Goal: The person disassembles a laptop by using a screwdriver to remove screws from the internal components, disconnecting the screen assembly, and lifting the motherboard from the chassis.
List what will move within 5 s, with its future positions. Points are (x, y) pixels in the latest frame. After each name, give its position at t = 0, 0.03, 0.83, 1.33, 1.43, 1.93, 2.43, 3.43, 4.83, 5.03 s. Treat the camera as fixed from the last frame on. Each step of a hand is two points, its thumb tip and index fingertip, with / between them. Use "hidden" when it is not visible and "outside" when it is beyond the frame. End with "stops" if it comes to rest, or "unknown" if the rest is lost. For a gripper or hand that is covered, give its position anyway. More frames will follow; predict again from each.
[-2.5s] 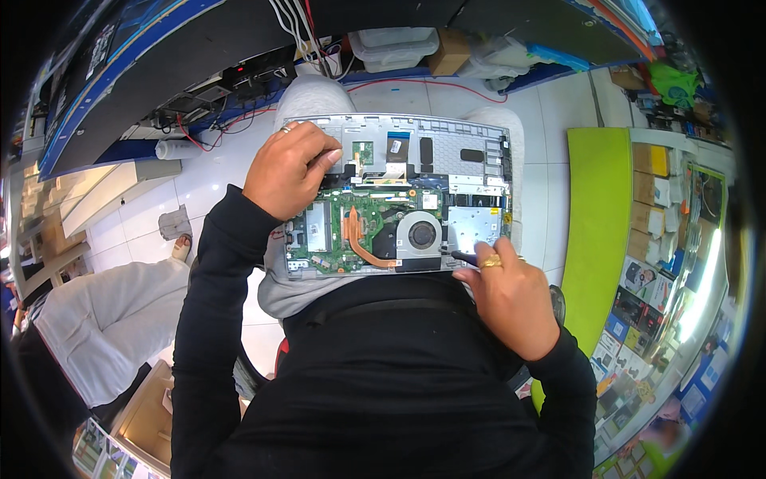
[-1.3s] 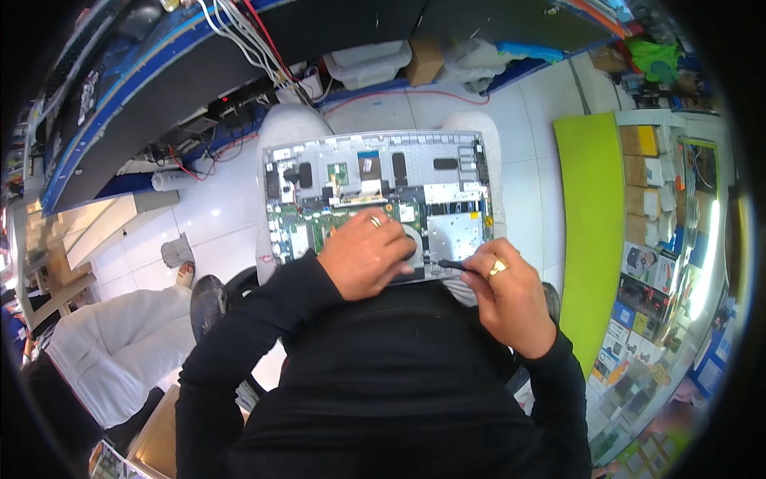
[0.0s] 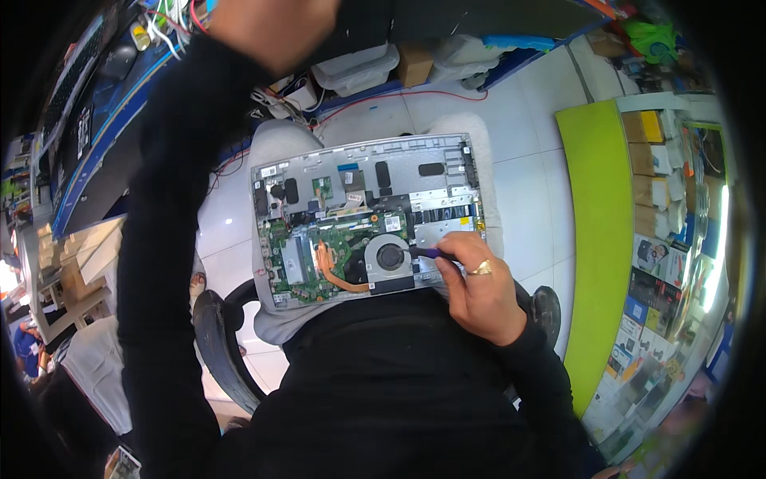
dark precision screwdriver: (431, 253) (426, 253) (381, 247) (376, 247) (375, 247) (370, 246) (382, 242) (383, 242) (455, 229) (463, 221)
left hand: outside (344, 16)/(343, 4) (329, 240)/(330, 230) (331, 241)/(331, 229) (333, 242)/(333, 231) (338, 242)/(335, 233) (341, 246)/(338, 237) (346, 249)/(344, 239) (337, 164)/(344, 151) outside
right hand: (440, 262)/(441, 246) (435, 263)/(434, 246) (396, 254)/(386, 241) (375, 261)/(383, 259) (384, 255)/(389, 251) (386, 256)/(393, 250) (396, 251)/(398, 243) (413, 250)/(400, 245) (465, 241)/(468, 234) (472, 233)/(475, 225)

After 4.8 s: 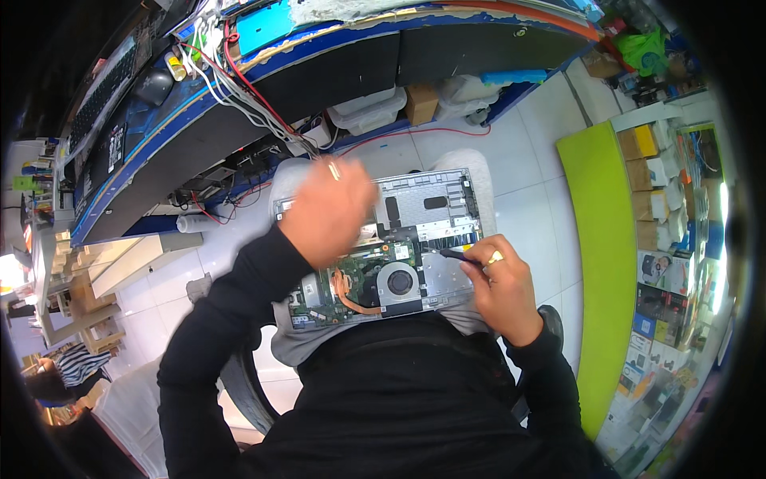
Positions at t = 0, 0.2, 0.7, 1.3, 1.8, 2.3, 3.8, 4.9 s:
dark precision screwdriver: (457, 255) (464, 247) (487, 245) (444, 281) (445, 284) (447, 284) (438, 250) (483, 243)
left hand: (351, 198)/(358, 186) outside outside (358, 290)/(359, 278) (371, 305)/(377, 288) (373, 305)/(380, 290) (282, 251)/(284, 235) (284, 247)/(282, 232)
right hand: (466, 266)/(469, 259) (473, 258)/(475, 251) (491, 252)/(496, 242) (434, 285)/(439, 284) (421, 293)/(426, 287) (423, 290)/(428, 285) (443, 256)/(433, 238) (478, 241)/(483, 236)

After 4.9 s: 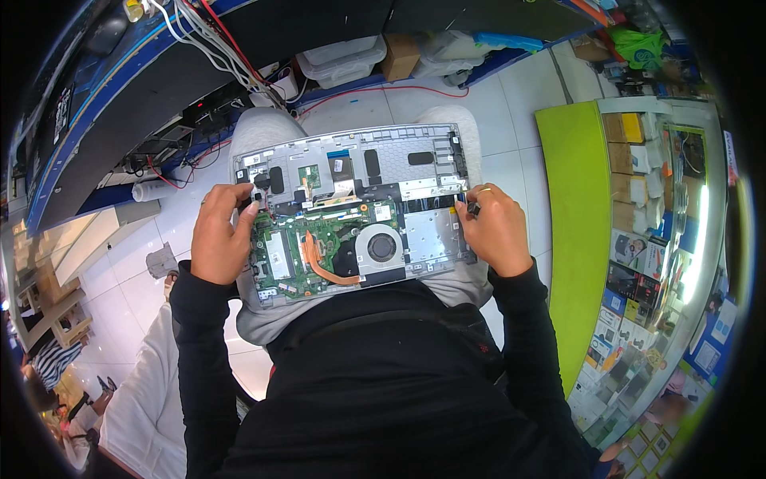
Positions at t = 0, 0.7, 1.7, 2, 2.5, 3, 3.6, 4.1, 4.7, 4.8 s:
dark precision screwdriver: (472, 208) (458, 210) (429, 216) (399, 214) (407, 191) (405, 195) (312, 230) (306, 217) (296, 217) (295, 217)
left hand: (250, 208)/(248, 190) (252, 206)/(250, 188) (238, 205)/(235, 191) (241, 209)/(239, 200) (244, 210)/(243, 201) (242, 206)/(240, 199) (245, 210)/(244, 202) (254, 217)/(251, 206) (249, 215)/(243, 201) (249, 215)/(242, 203)
right hand: (466, 206)/(471, 201) (465, 212)/(471, 209) (426, 218)/(415, 194) (412, 217)/(400, 202) (403, 201)/(402, 195) (401, 202)/(400, 196) (328, 227)/(315, 220) (322, 225)/(310, 208) (311, 219)/(304, 210) (310, 220)/(302, 211)

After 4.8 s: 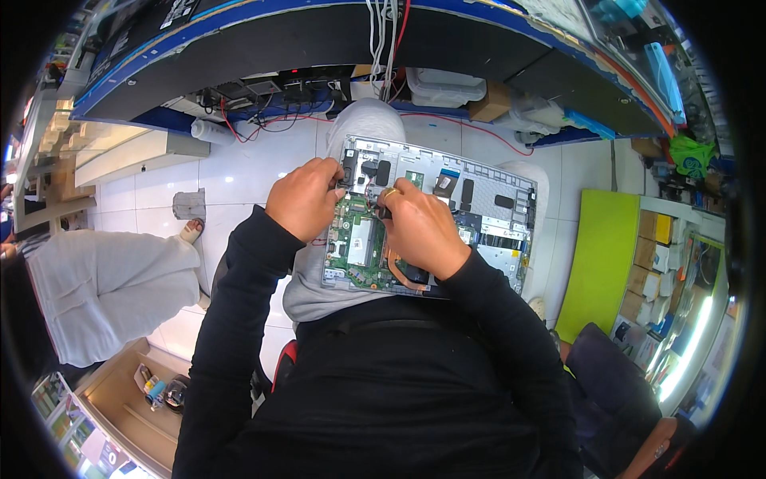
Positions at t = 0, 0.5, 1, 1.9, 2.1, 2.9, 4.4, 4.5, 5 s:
dark precision screwdriver: (383, 212) (383, 209) hidden hidden hidden hidden (482, 247) (477, 245) (493, 225)
green motherboard with heat pipe and fan: (381, 245) (381, 245) (381, 245) (381, 245) (381, 245) (381, 245) (381, 245) (393, 250) (396, 250)
left hand: (338, 193)/(335, 179) (354, 209)/(357, 196) (344, 199)/(338, 175) (340, 203)/(331, 200) (341, 204)/(331, 200) (339, 199)/(332, 185) (336, 195)/(343, 197) stops
right hand: (396, 219)/(391, 209) (396, 217)/(390, 207) (390, 216)/(387, 209) (354, 196)/(352, 191) (350, 198)/(352, 192) (384, 193)/(373, 180) (467, 246)/(474, 230) (465, 248)/(472, 230) (472, 226)/(477, 228)

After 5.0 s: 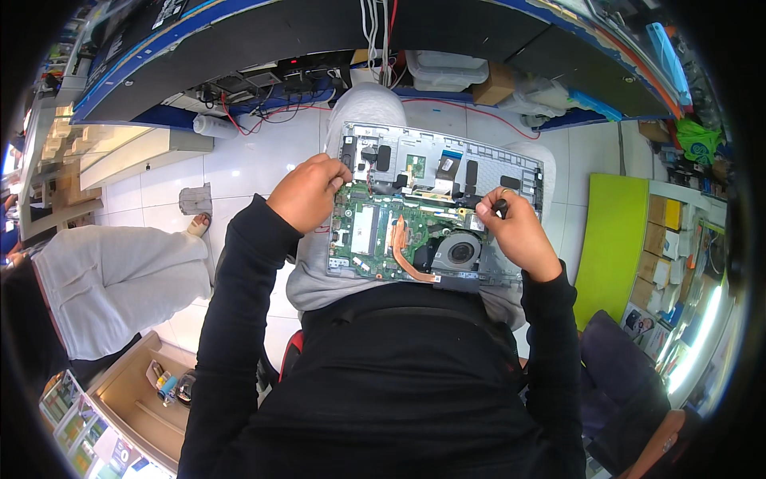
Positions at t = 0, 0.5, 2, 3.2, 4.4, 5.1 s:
dark precision screwdriver: (499, 207) (507, 209) (511, 200) (366, 180) (389, 165) (549, 226)
green motherboard with heat pipe and fan: (401, 236) (402, 236) (398, 235) (384, 240) (391, 238) (352, 217)
left hand: (338, 180)/(345, 181) (338, 180)/(345, 179) (349, 183)/(343, 182) (353, 182)/(348, 185) (358, 183)/(353, 188) (300, 171)/(304, 178)
right hand: (477, 209)/(482, 211) (482, 216)/(479, 217) (485, 204)/(479, 206) (370, 191)/(375, 189) (383, 174)/(394, 176) (527, 216)/(528, 207)

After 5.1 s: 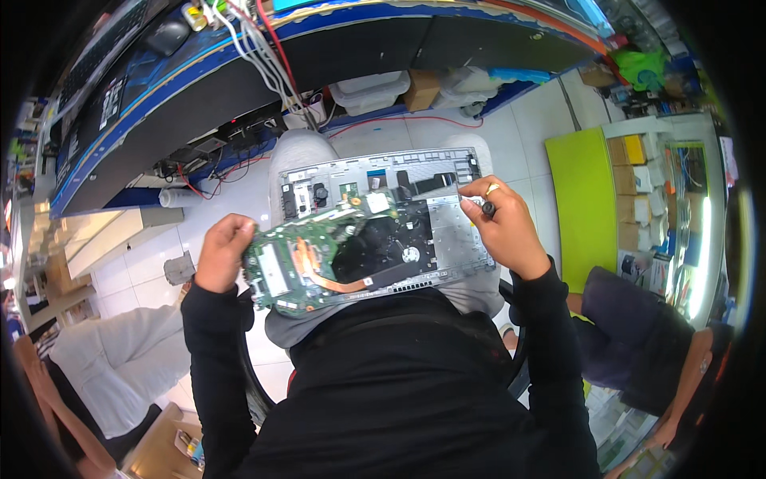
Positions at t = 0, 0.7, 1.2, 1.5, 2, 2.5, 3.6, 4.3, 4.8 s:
dark precision screwdriver: (487, 210) (418, 202) (445, 173) (485, 191) (484, 199) (429, 220) (425, 266) (461, 231) (463, 228)
green motherboard with heat pipe and fan: (311, 254) (284, 239) (219, 229) (192, 232) (189, 238) (275, 265) (342, 349) (346, 315) (347, 306)
left hand: (250, 225)/(256, 231) (200, 205)/(209, 213) (149, 214)/(158, 215) (132, 225)/(142, 227) (125, 233)/(135, 236) (162, 240)/(169, 246) (312, 417)/(312, 412) (308, 377)/(312, 374) (301, 366)/(310, 367)
right hand: (461, 207)/(462, 198) (385, 227)/(370, 185) (413, 186)/(405, 161) (454, 196)/(448, 175) (456, 203)/(450, 186) (410, 209)/(388, 242) (407, 295)/(397, 293) (432, 257)/(418, 250) (433, 252)/(418, 244)

